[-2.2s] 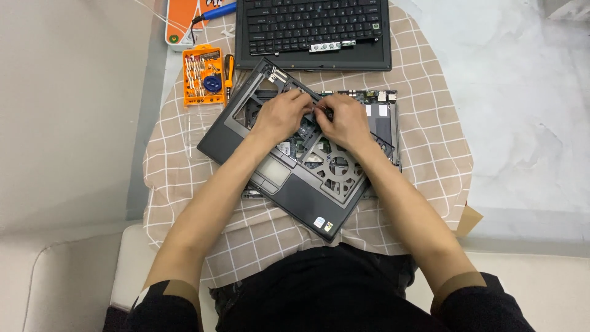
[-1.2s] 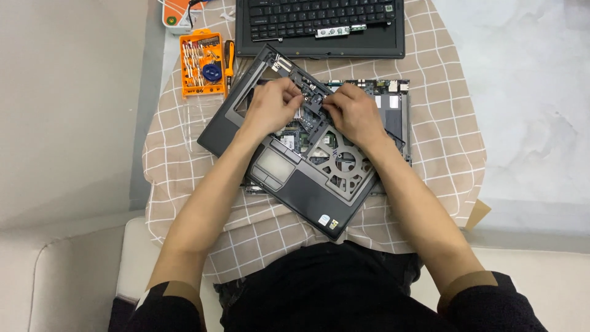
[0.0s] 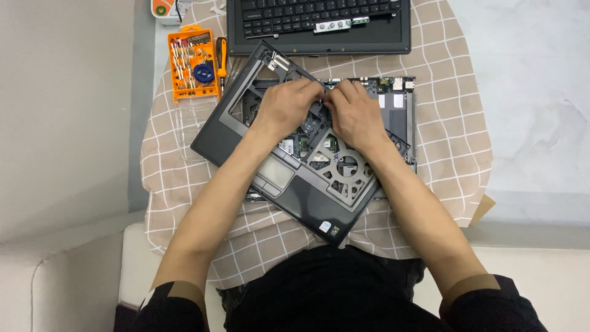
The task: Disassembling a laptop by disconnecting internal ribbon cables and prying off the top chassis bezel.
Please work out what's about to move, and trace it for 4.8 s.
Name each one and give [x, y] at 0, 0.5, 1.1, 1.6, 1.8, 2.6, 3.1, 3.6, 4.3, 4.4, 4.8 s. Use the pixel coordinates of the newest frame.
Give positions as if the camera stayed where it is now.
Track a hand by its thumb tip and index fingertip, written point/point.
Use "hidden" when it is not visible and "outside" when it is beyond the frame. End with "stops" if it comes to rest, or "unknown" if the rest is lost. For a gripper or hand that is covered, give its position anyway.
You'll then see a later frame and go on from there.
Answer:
left hand: [315, 91]/[319, 93] [315, 101]/[319, 96] [306, 102]/[311, 98] [298, 105]/[301, 94] [300, 104]/[302, 96] [301, 102]/[304, 96] [304, 101]/[307, 95] [309, 105]/[313, 98] [308, 103]/[310, 99] [311, 102]/[311, 97] [317, 96]/[316, 97]
right hand: [328, 99]/[328, 99] [324, 103]/[328, 100] [328, 100]/[331, 101] [326, 99]/[328, 100] [322, 100]/[323, 99] [319, 107]/[320, 103] [312, 98]/[310, 98] [309, 100]/[309, 93] [320, 108]/[321, 108] [317, 109]/[320, 110] [310, 107]/[314, 111]

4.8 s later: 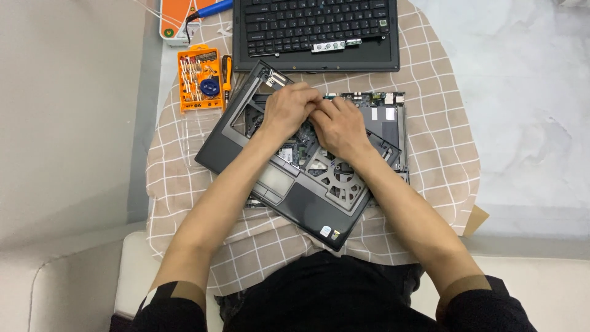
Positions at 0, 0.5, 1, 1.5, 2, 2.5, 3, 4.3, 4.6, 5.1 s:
left hand: [315, 104]/[314, 104] [293, 108]/[299, 108] [301, 113]/[300, 108] [298, 112]/[304, 110] [306, 104]/[309, 105] [302, 108]/[301, 99] [297, 103]/[294, 97] [288, 105]/[290, 102] [293, 108]/[295, 105] [299, 109]/[300, 103]
right hand: [309, 113]/[313, 116] [313, 118]/[313, 111] [315, 120]/[317, 109] [320, 112]/[320, 110] [320, 113]/[321, 112] [320, 112]/[321, 111] [324, 111]/[324, 108] [314, 109]/[318, 110] [313, 111]/[316, 112] [318, 112]/[318, 110]

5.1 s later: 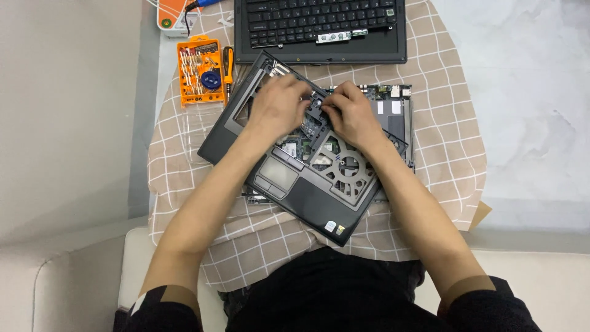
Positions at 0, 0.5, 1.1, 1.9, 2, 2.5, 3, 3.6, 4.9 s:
left hand: [305, 105]/[307, 99] [317, 102]/[314, 102] [320, 109]/[320, 106] [327, 102]/[319, 102] [327, 102]/[319, 101] [325, 99]/[316, 100] [318, 100]/[317, 96] [318, 98]/[317, 97] [309, 100]/[307, 98]

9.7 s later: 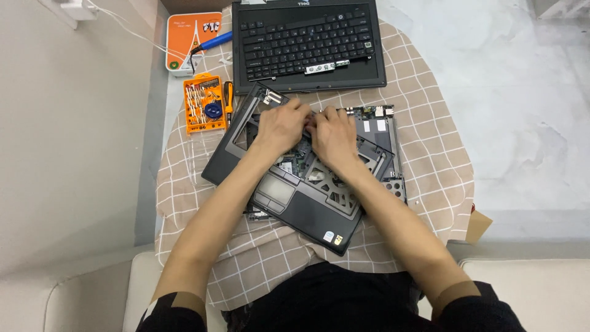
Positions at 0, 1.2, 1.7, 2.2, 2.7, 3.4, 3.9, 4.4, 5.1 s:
left hand: [302, 119]/[303, 118] [297, 122]/[295, 121] [305, 129]/[301, 124] [305, 124]/[309, 126] [250, 118]/[256, 106] [181, 128]/[181, 123] [233, 111]/[233, 111] [241, 122]/[239, 115] [296, 137]/[302, 132]
right hand: [310, 128]/[316, 125] [312, 125]/[312, 123] [318, 136]/[315, 126] [316, 135]/[316, 128] [311, 133]/[311, 124] [315, 127]/[307, 118] [314, 130]/[308, 122] [320, 132]/[319, 121] [327, 133]/[324, 126]

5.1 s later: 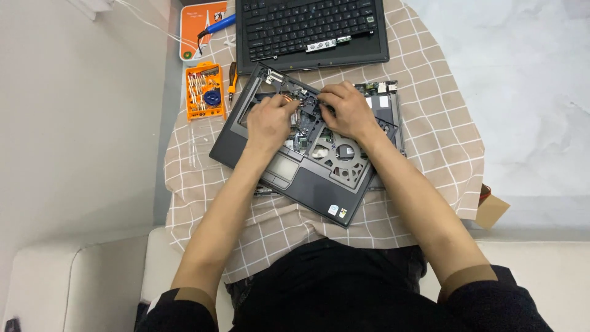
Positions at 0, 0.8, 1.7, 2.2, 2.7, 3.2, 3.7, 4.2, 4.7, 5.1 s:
gray laptop palmrest bezel with touchpad: [304, 145] [299, 144] [299, 144] [299, 143] [295, 144] [303, 141] [296, 143] stops
left hand: [291, 109]/[298, 104] [293, 108]/[298, 105] [292, 106]/[298, 104] [297, 90]/[299, 99] [320, 92]/[315, 95] [260, 109]/[264, 103] [244, 126]/[248, 118] [242, 129]/[245, 123] [245, 135]/[246, 127] [245, 133]/[246, 126]
right hand: [322, 104]/[318, 97] [320, 103]/[316, 97] [319, 105]/[315, 98] [320, 104]/[316, 95] [343, 76]/[341, 62] [312, 100]/[306, 95] [308, 96]/[306, 96] [299, 102]/[306, 98] [305, 97]/[306, 96] [303, 96]/[307, 97]

